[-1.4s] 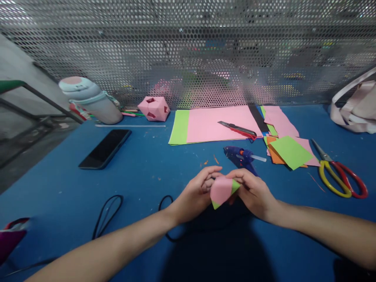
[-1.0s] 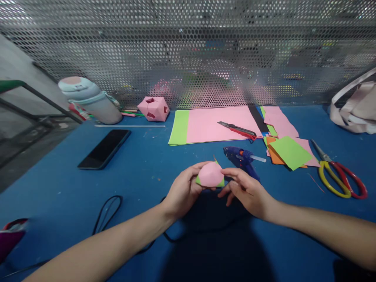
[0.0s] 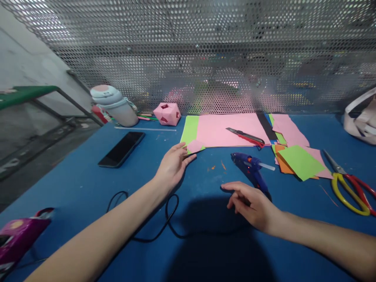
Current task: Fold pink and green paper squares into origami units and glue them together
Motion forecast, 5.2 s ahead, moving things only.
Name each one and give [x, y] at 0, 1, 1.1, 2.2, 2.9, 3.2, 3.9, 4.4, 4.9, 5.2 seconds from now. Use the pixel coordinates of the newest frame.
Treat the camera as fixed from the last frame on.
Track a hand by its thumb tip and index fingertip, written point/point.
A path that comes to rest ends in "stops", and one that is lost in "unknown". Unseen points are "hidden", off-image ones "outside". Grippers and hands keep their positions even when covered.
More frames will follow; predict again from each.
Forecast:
blue hot glue gun: [249, 166] [249, 166] [249, 166] [241, 170] [245, 176] [245, 176] [245, 176] [239, 176] [170, 167] [159, 156]
green paper square: [301, 162] [301, 162] [301, 162] [301, 162] [296, 155] [288, 163] [274, 267] outside outside outside
left hand: [190, 152]/[187, 143] [234, 250]/[236, 247] [235, 252]/[234, 249] [228, 230]/[231, 233] [227, 230]/[232, 236] [241, 236]/[247, 239] [256, 248]/[259, 250] [250, 261]/[255, 270] outside outside
right hand: [235, 201]/[224, 188] [275, 209]/[281, 216] [278, 197]/[284, 201] [245, 187]/[249, 184] [289, 157]/[293, 155] [291, 172]/[292, 174] [279, 201]/[272, 192] [242, 192]/[248, 194] [168, 186]/[179, 185] [155, 173]/[164, 177]

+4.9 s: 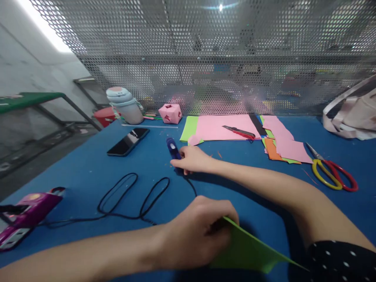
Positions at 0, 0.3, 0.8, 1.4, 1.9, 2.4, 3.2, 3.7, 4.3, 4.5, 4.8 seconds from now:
blue hot glue gun: [174, 150] [163, 144] [165, 147] stops
green paper square: [250, 251] [247, 240] [234, 183] [233, 171] [239, 179] [233, 188] [234, 177] [233, 178] [233, 181] [237, 181] [231, 182]
left hand: [221, 233]/[238, 241] [224, 219]/[235, 225] [219, 174]/[220, 178] [222, 159]/[223, 162] [223, 165]/[221, 164] [230, 180]/[232, 175] [228, 181]/[224, 171] [225, 179]/[222, 171] [228, 197]/[232, 172] [228, 197]/[231, 172] [228, 197]/[232, 169]
right hand: [172, 165]/[181, 165] [160, 157]/[167, 161] [211, 147]/[211, 158] [239, 158]/[237, 160] [236, 157]/[239, 165] [233, 175]/[227, 168] [234, 181]/[241, 162] [235, 185]/[240, 163] [238, 195]/[229, 162] [247, 201]/[234, 167] [232, 195]/[227, 164]

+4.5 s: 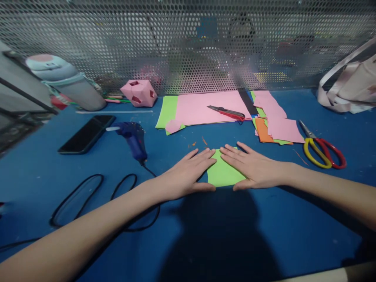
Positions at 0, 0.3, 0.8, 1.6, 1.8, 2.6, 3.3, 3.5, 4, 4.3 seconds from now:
green paper square: [224, 171] [217, 172] [218, 168] [225, 169] [225, 168] [225, 157] [225, 171] [225, 176] [223, 179] [221, 180]
left hand: [214, 190]/[217, 161] [214, 190]/[218, 158] [213, 188]/[214, 157] [210, 168]/[211, 155] [211, 168]/[212, 156] [205, 151]/[206, 148] [205, 160]/[211, 158] [203, 162]/[210, 160] [202, 164]/[209, 163] [202, 163]/[208, 166]
right hand: [235, 192]/[220, 156] [217, 189]/[212, 153] [220, 179]/[222, 150] [234, 157]/[229, 152] [232, 158]/[228, 148] [237, 146]/[232, 135] [232, 159]/[230, 158] [234, 166]/[231, 168] [234, 174]/[225, 173] [236, 175]/[226, 179]

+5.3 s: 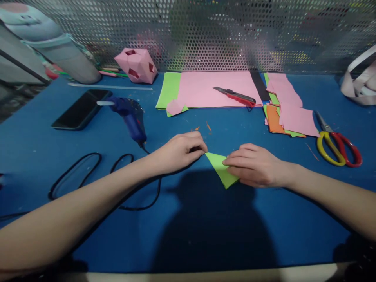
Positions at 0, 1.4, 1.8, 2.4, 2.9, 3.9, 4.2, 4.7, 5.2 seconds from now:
green paper square: [223, 169] [223, 170] [225, 173] [229, 169] [231, 169] [227, 160] [227, 158] [230, 156] [228, 164]
left hand: [205, 150]/[207, 156] [209, 159]/[218, 160] [223, 181]/[227, 171] [219, 180]/[220, 172] [218, 181]/[214, 165] [212, 157]/[211, 159] [215, 155]/[209, 153] [215, 151]/[211, 155] [208, 151]/[210, 157]
right hand: [238, 176]/[228, 172] [236, 202]/[232, 182] [234, 198]/[235, 181] [241, 195]/[247, 174] [259, 187]/[259, 173] [242, 148]/[237, 142] [242, 156]/[237, 128] [241, 154]/[233, 130] [242, 156]/[239, 159]

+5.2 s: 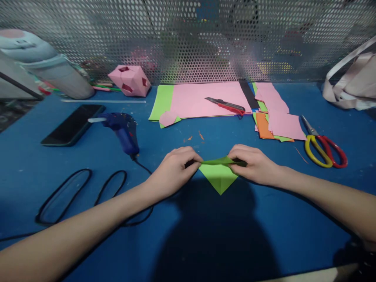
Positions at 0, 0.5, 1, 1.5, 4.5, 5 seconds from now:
green paper square: [220, 172] [218, 177] [217, 177] stops
right hand: [234, 163]/[231, 166] [232, 174]/[218, 171] [229, 176]/[219, 176] [227, 180]/[218, 175] [228, 184]/[223, 184] [228, 185]/[223, 185]

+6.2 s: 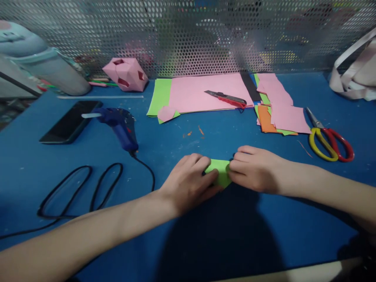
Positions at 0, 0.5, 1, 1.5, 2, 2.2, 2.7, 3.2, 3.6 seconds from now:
left hand: [222, 185]/[212, 179] [221, 186]/[213, 178] [222, 184]/[219, 172] [220, 186]/[212, 171] [219, 184]/[211, 170] [218, 184]/[211, 170] [215, 182]/[213, 169] [209, 178]/[212, 169] [208, 177]/[212, 168]
right hand: [236, 174]/[239, 177] [252, 166]/[256, 170] [223, 212]/[211, 159] [249, 208]/[245, 160] [226, 217]/[219, 167] [225, 213]/[218, 167] [227, 209]/[219, 168] [229, 204]/[217, 167] [229, 202]/[218, 167]

